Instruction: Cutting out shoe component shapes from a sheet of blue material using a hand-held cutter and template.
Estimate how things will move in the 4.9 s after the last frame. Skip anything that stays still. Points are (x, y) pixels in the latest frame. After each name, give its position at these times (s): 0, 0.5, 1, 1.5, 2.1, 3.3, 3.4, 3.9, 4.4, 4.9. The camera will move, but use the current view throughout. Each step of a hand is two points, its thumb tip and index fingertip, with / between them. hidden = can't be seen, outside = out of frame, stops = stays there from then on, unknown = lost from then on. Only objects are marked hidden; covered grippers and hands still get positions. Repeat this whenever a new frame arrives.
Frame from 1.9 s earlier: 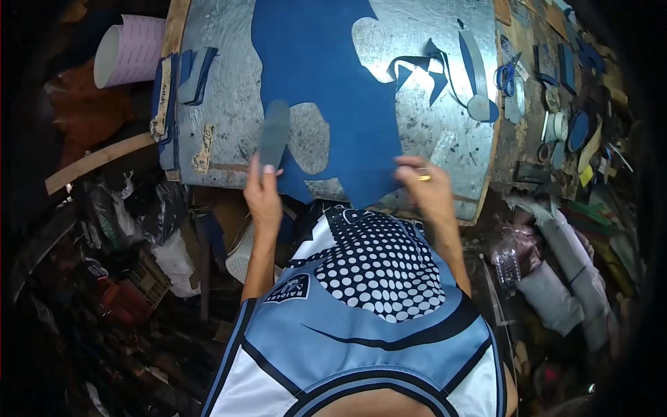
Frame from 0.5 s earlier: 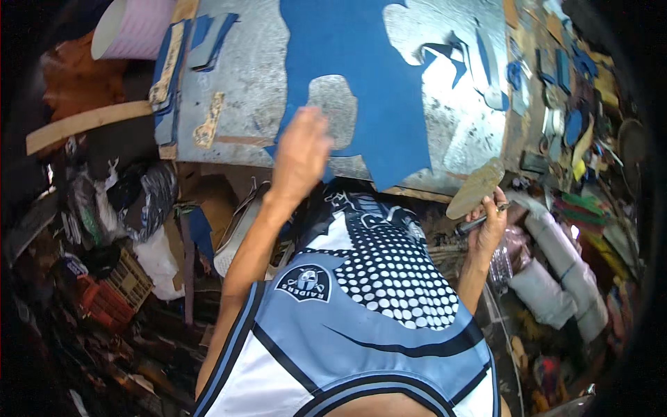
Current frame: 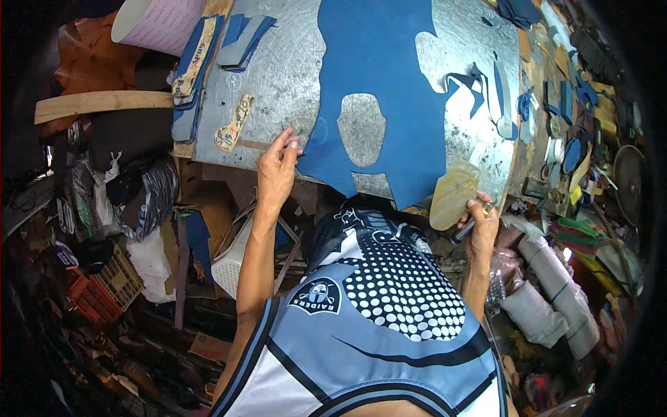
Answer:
large blue sheet: (373, 68) (375, 66) (379, 69) (377, 70) (352, 47) (359, 45) stops
yellowish oval template: (453, 195) (438, 194) (442, 235) (449, 233) (457, 208) (476, 176) stops
brass-tipped hand cutter: (472, 222) (457, 223) (438, 265) (444, 261) (466, 237) hidden hidden hidden hidden (532, 121)
left hand: (294, 142)/(291, 129) (317, 133)/(313, 135) (331, 57)/(320, 42) (330, 33)/(326, 19) (304, 1)/outside (396, 83)/(383, 45) (412, 112)/(402, 70) (393, 237)/(406, 208) (352, 197)/(354, 173) (337, 195)/(342, 172)
right hand: (471, 199)/(474, 190) (456, 200)/(460, 192) (453, 246)/(455, 238) (458, 244)/(458, 236) (471, 216)/(474, 210) (496, 127)/(510, 126) (497, 127)/(512, 124) (495, 125)/(514, 122) (499, 124)/(518, 122) (526, 118)/(531, 122)

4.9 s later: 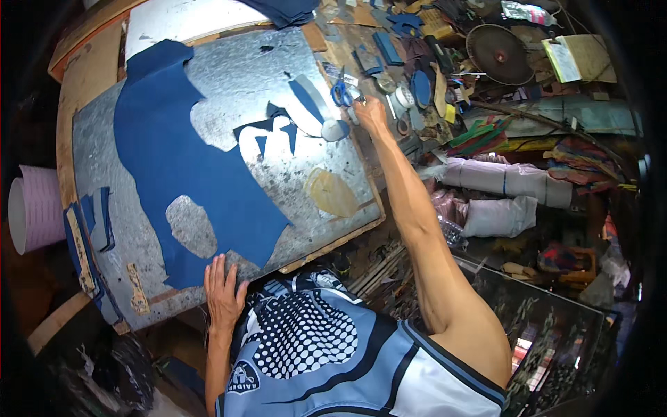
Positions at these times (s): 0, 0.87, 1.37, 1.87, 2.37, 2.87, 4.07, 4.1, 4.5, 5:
brass-tipped hand cutter: (361, 100) hidden hidden hidden (361, 125) (305, 240) stops
gray trapezoid template: (367, 57) (370, 56) (371, 55) (359, 70) (333, 103) (264, 213) stops
left hand: (244, 283)/(234, 266) (260, 293)/(236, 267) (263, 293)/(239, 264) (266, 297)/(237, 270) (256, 284)/(239, 260) (249, 250)/(240, 228) (271, 253)/(250, 214) stops
right hand: (353, 103)/(362, 101) (359, 65)/(378, 71) (370, 63)/(384, 67) (364, 65)/(374, 65) (326, 131)/(344, 102) (285, 238)/(294, 218) (296, 241)/(289, 222) (295, 241)/(289, 222) (296, 242)/(290, 222) (297, 237)/(292, 217)

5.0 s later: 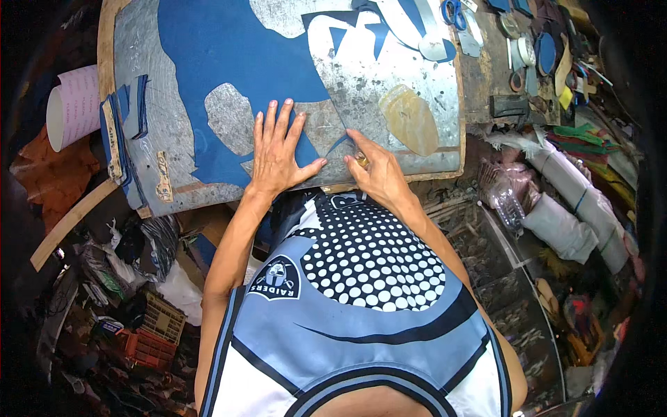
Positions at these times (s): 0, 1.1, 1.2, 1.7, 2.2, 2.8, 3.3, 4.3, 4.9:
brass-tipped hand cutter: (361, 158) (362, 157) (362, 156) (380, 175) (317, 139) (313, 108) (313, 108) (347, 176) (340, 144)
gray trapezoid template: (321, 124) (322, 123) (322, 123) (324, 122) hidden hidden hidden (336, 115) (328, 113)
right hand: (350, 158)/(352, 132) (351, 158)/(351, 131) (351, 158)/(351, 131) (376, 181)/(379, 164) (319, 150)/(317, 134) (311, 116)/(315, 100) (312, 118)/(316, 103) (351, 182)/(350, 166) (358, 147)/(342, 143)

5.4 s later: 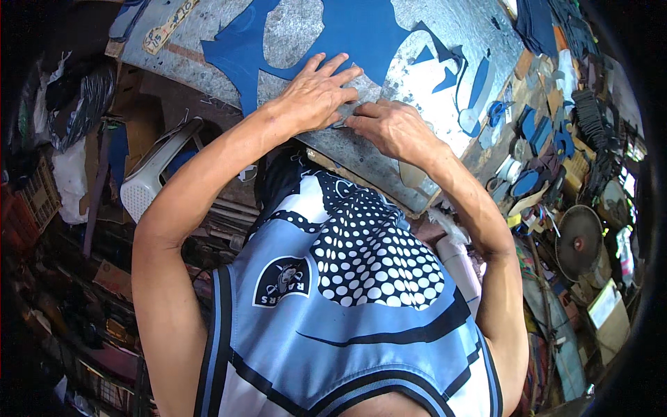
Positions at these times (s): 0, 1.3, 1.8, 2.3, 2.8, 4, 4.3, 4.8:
brass-tipped hand cutter: (348, 122) (372, 126) (393, 122) (366, 77) (370, 83) (431, 126) (511, 165) (523, 132)
gray trapezoid template: (360, 92) (364, 100) (365, 94) (361, 92) (362, 94) (411, 106) (507, 145) (508, 120)
left hand: (336, 114)/(350, 95) (354, 128)/(357, 113) (360, 126)/(355, 115) (356, 121)/(360, 105) (358, 122)/(361, 103) (335, 126)/(348, 91) (337, 145)/(353, 131) (332, 155)/(346, 138)
right hand: (362, 132)/(353, 122) (386, 134)/(380, 123) (404, 126)/(400, 112) (374, 85)/(371, 74) (380, 91)/(375, 81) (423, 119)/(423, 119) (506, 154)/(509, 150) (515, 126)/(515, 129)

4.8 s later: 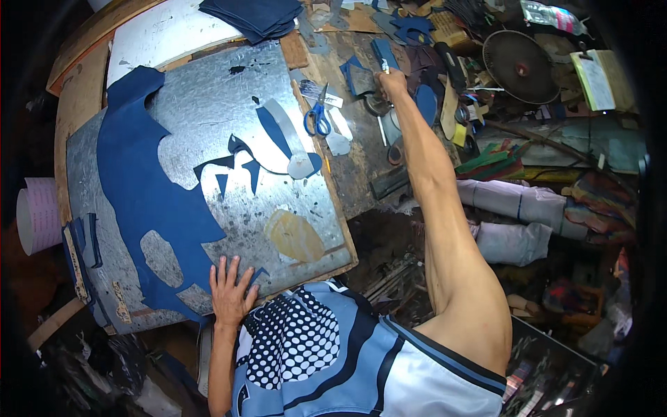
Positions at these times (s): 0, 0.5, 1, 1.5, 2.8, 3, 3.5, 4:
brass-tipped hand cutter: (386, 69) (373, 68) (379, 65) (312, 192) (274, 236) (278, 232) (267, 245) (272, 245)
stack of blue cut pieces: (352, 70) (352, 70) (358, 73) (281, 231) (229, 272) (238, 260) (249, 266) (253, 264)
left hand: (254, 287)/(250, 269) (256, 290)/(251, 271) (256, 286)/(250, 267) (271, 240)/(250, 204) (252, 243)/(231, 218) (247, 230)/(237, 210) (235, 234)/(239, 221) (242, 232)/(245, 222)
right hand: (374, 75)/(378, 74) (361, 79)/(368, 76) (367, 77)/(375, 75) (298, 202)/(296, 179) (259, 242)/(266, 214) (261, 243)/(272, 218) stops

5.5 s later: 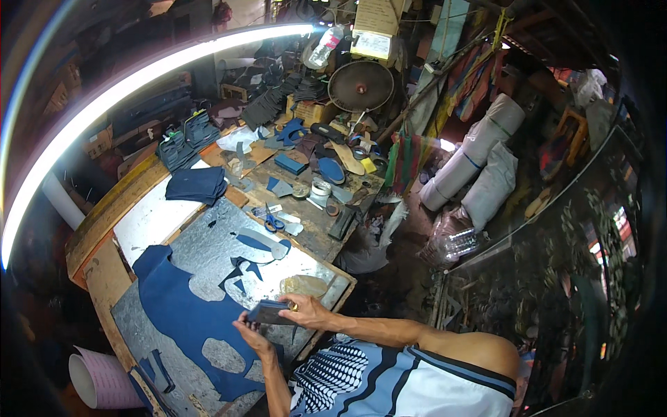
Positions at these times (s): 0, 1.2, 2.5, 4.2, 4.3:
brass-tipped hand cutter: (293, 306) (270, 316) (269, 317) (290, 307) hidden
stack of blue cut pieces: (271, 312) (251, 332) (254, 331) (271, 309) (271, 310)
left hand: (236, 322)/(252, 312) (225, 332)/(250, 320) (225, 332)/(250, 316) (246, 305)/(263, 299) (247, 306)/(263, 301)
right hand: (281, 314)/(279, 302) (254, 324)/(247, 319) (258, 327)/(250, 323) (282, 311)/(277, 298) (285, 313)/(274, 297)

